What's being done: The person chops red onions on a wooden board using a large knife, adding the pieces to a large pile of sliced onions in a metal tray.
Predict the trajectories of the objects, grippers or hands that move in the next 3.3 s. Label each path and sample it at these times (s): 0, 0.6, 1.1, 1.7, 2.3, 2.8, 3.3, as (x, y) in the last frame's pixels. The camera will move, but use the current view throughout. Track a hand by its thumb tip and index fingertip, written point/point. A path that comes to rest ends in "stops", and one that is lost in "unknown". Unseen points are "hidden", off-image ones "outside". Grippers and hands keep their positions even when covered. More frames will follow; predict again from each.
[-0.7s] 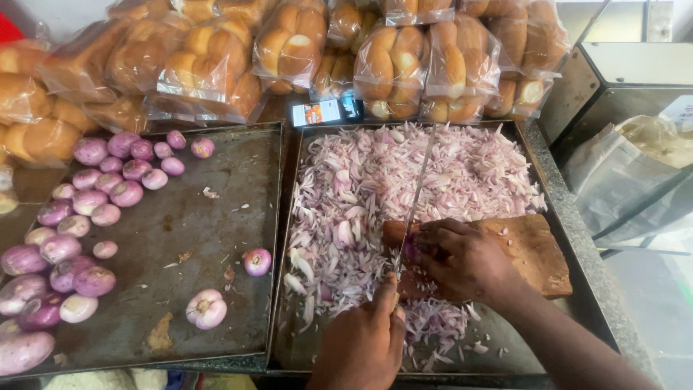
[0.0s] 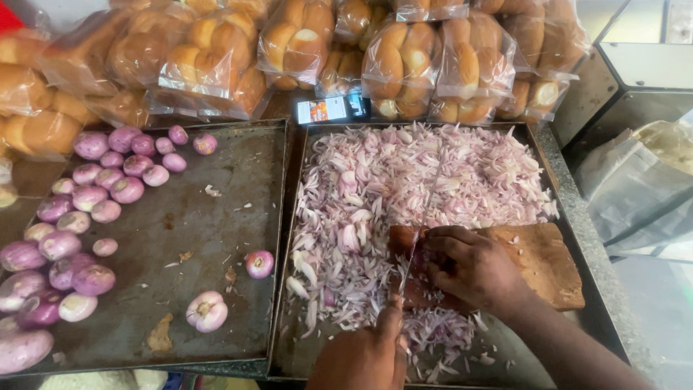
large long-bladed knife: (417, 233) (432, 215) (432, 239) (440, 236) (436, 235) (447, 222) (365, 214)
peeled red onion: (429, 260) (435, 251) (431, 252) (432, 253) (432, 252) (448, 258) (527, 268)
left hand: (404, 338)/(392, 289) (424, 315)/(410, 268) (407, 356)/(397, 299) (418, 342)/(409, 290) (419, 334)/(412, 280) (430, 316)/(422, 271) (379, 320)/(362, 290)
right hand: (436, 272)/(427, 243) (445, 275)/(449, 233) (445, 268)/(452, 241) (445, 270)/(450, 241) (445, 272)/(449, 241) (450, 281)/(459, 240) (520, 264)/(538, 267)

